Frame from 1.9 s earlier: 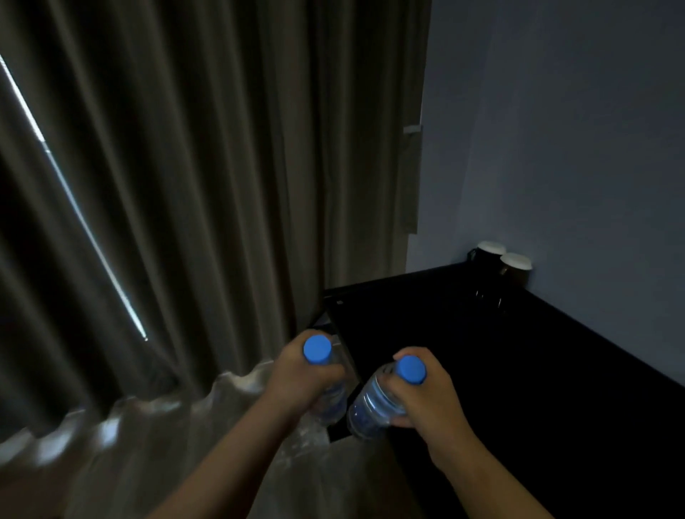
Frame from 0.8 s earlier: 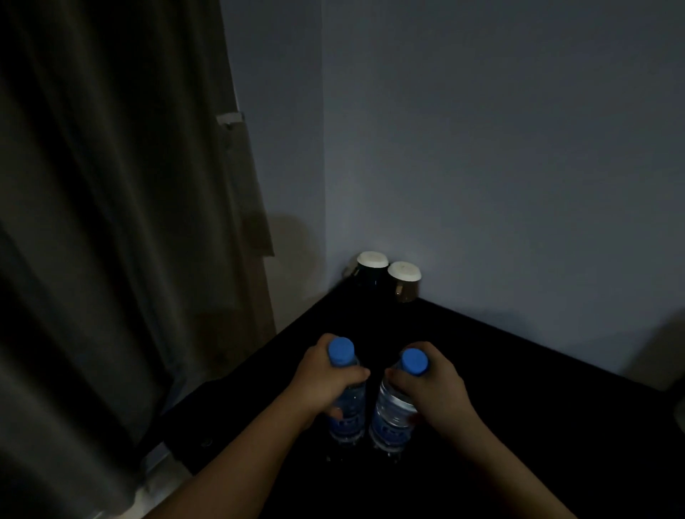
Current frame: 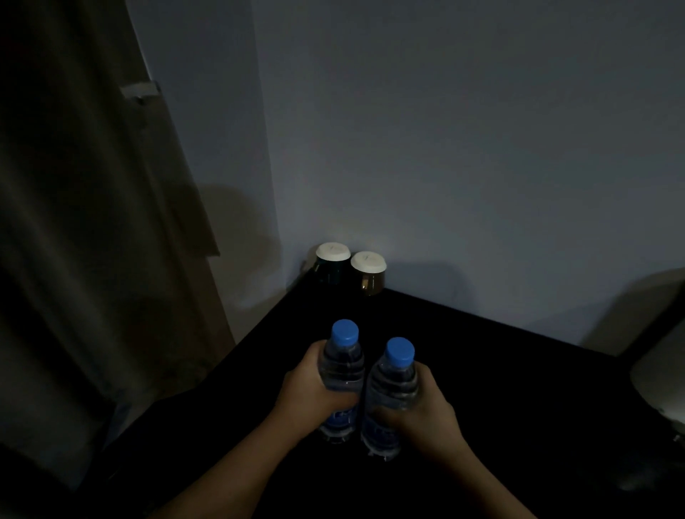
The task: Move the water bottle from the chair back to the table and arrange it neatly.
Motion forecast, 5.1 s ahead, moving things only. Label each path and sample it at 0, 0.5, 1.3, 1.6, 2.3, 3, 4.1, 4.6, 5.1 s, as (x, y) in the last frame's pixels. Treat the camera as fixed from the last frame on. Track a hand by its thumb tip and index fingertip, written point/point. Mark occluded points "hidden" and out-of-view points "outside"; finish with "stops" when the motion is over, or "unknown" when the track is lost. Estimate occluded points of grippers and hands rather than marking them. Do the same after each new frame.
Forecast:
clear water bottle with blue cap: (341, 381) (447, 301) (486, 279) stops
clear water bottle with blue cap: (390, 397) (485, 319) (519, 288) (519, 289) (521, 296) stops
left hand: (364, 394)/(347, 349) (466, 311)/(453, 283) (505, 283)/(478, 259) (501, 286)/(480, 263) (491, 327)/(486, 314) outside unknown
right hand: (369, 404)/(388, 363) (468, 319)/(489, 297) (505, 282)/(527, 275) (505, 286)/(528, 277) (526, 355)/(529, 342) outside unknown

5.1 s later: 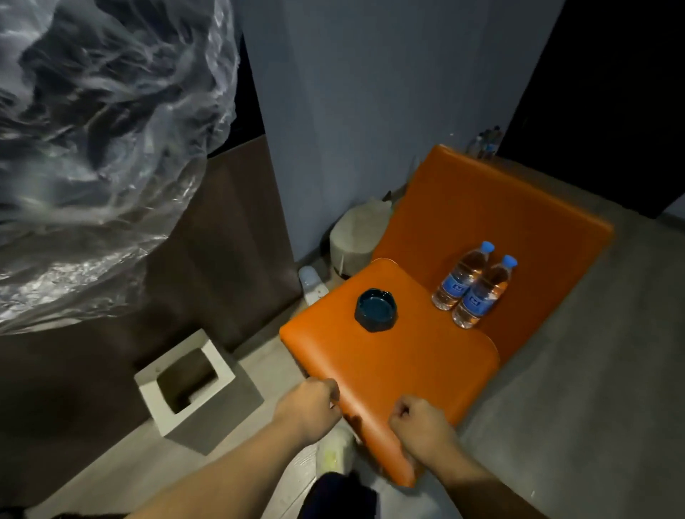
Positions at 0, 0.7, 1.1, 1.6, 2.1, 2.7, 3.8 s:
dark teal ashtray: (376, 310) (376, 310) (376, 311) (358, 281) (326, 244) outside hidden
left hand: (339, 399)/(337, 393) (353, 296)/(354, 297) (361, 301)/(356, 300) (343, 272)/(345, 272) (298, 229)/(304, 236) outside unknown
right hand: (392, 415)/(395, 424) (391, 304)/(393, 306) (386, 305)/(395, 306) (375, 275)/(374, 273) (354, 228)/(354, 218) outside unknown

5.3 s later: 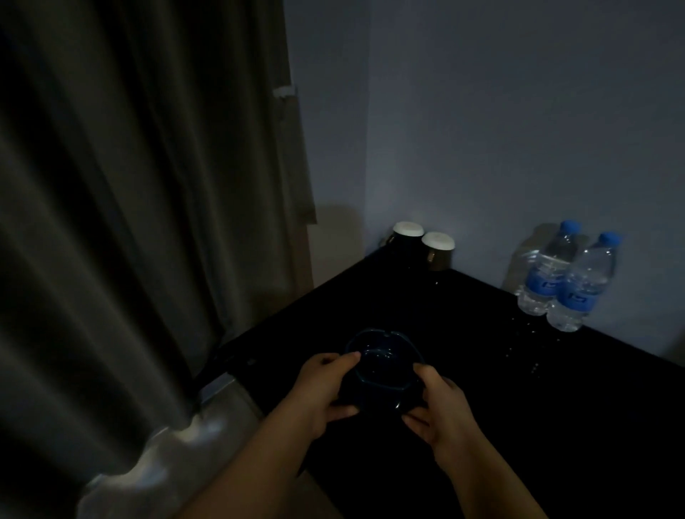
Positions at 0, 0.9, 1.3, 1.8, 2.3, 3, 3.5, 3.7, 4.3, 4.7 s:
dark teal ashtray: (382, 370) (458, 287) (467, 279) (470, 275) (470, 275) (470, 275) (470, 275) (470, 275) (470, 275) hidden
left hand: (359, 349)/(348, 354) (447, 278)/(442, 281) (454, 273)/(450, 277) (456, 269)/(453, 275) (451, 275)/(445, 271) (472, 345)/(466, 340) outside/(536, 517) outside unknown
right hand: (409, 363)/(403, 366) (469, 289)/(471, 297) (473, 281)/(475, 297) (479, 279)/(479, 290) (475, 283)/(474, 288) (499, 360)/(510, 356) outside outside unknown

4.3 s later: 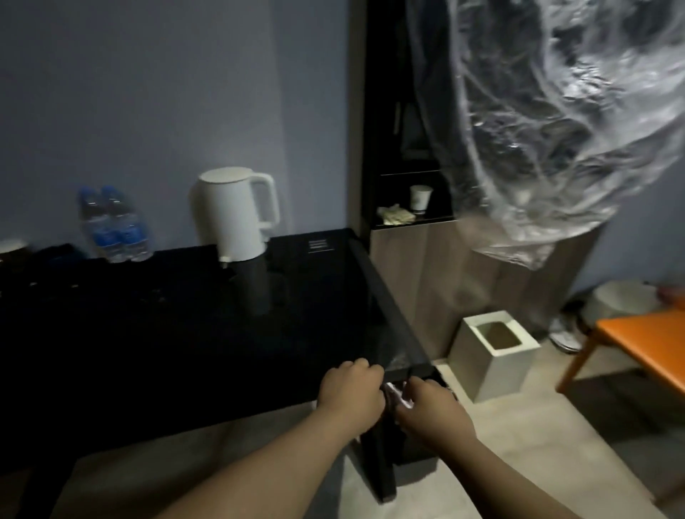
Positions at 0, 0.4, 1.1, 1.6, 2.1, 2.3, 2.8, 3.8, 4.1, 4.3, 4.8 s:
clear water bottle with blue cap: hidden outside outside outside outside outside outside outside outside outside (658, 407)
left hand: (379, 382)/(378, 376) (543, 364)/(533, 360) (645, 302)/(635, 304) outside outside outside outside outside outside outside outside
right hand: (392, 393)/(401, 395) (566, 379)/(563, 374) (660, 324)/(665, 324) outside outside outside outside outside outside outside outside

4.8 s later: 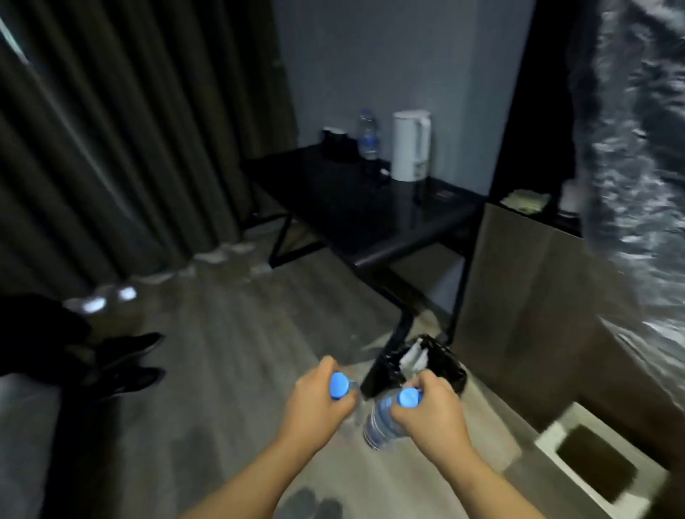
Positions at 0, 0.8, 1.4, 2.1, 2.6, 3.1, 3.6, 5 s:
clear water bottle with blue cap: (346, 407) (267, 242) (257, 178) (296, 152) (313, 151) (317, 153) (334, 148) (383, 138)
clear water bottle with blue cap: (387, 417) (296, 233) (275, 175) (309, 152) (323, 151) (326, 153) (340, 149) (388, 136)
left hand: (356, 384)/(331, 388) (264, 219)/(254, 214) (254, 162)/(249, 156) (296, 136)/(293, 133) (315, 134)/(314, 131) (318, 143)/(323, 136) (334, 140)/(340, 131) (385, 131)/(391, 121)
right hand: (397, 406)/(407, 397) (291, 211)/(296, 205) (269, 156)/(275, 152) (304, 135)/(308, 132) (319, 134)/(324, 132) (318, 139)/(326, 139) (339, 133)/(346, 134) (386, 121)/(398, 125)

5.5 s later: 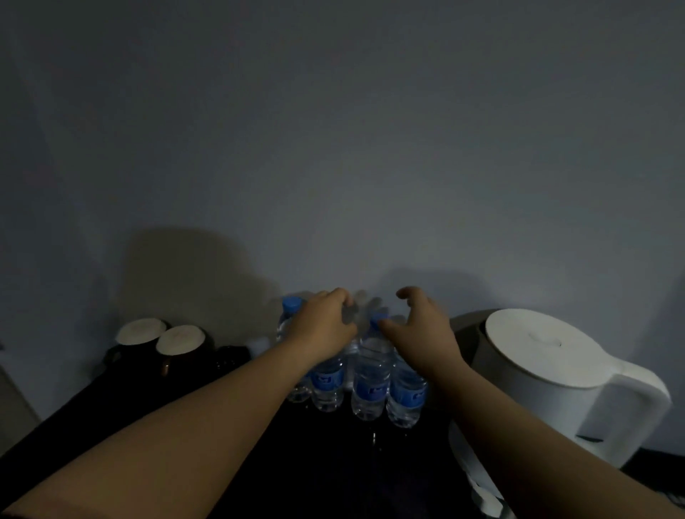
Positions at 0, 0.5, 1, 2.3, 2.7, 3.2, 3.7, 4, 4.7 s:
clear water bottle with blue cap: (293, 348) (292, 358) (299, 356) (266, 346) (258, 349) (256, 328) stops
clear water bottle with blue cap: (327, 369) (318, 360) (318, 356) (266, 336) stops
clear water bottle with blue cap: (372, 367) (372, 367) (372, 367) (372, 367) (372, 367) (364, 364) (323, 348) stops
left hand: (351, 316)/(350, 299) (281, 308)/(287, 301) (298, 311)/(304, 294) (266, 310)/(276, 291) (283, 300)/(298, 276) (292, 310)/(311, 283) (289, 313)/(311, 282) (291, 313)/(311, 283) (308, 309)/(332, 273)
right hand: (377, 314)/(395, 286) (301, 323)/(311, 308) (318, 306)/(321, 290) (285, 307)/(287, 292) (311, 297)/(313, 281) (363, 322)/(373, 316) (319, 308)/(333, 300) (319, 312)/(337, 301) (349, 302)/(363, 292)

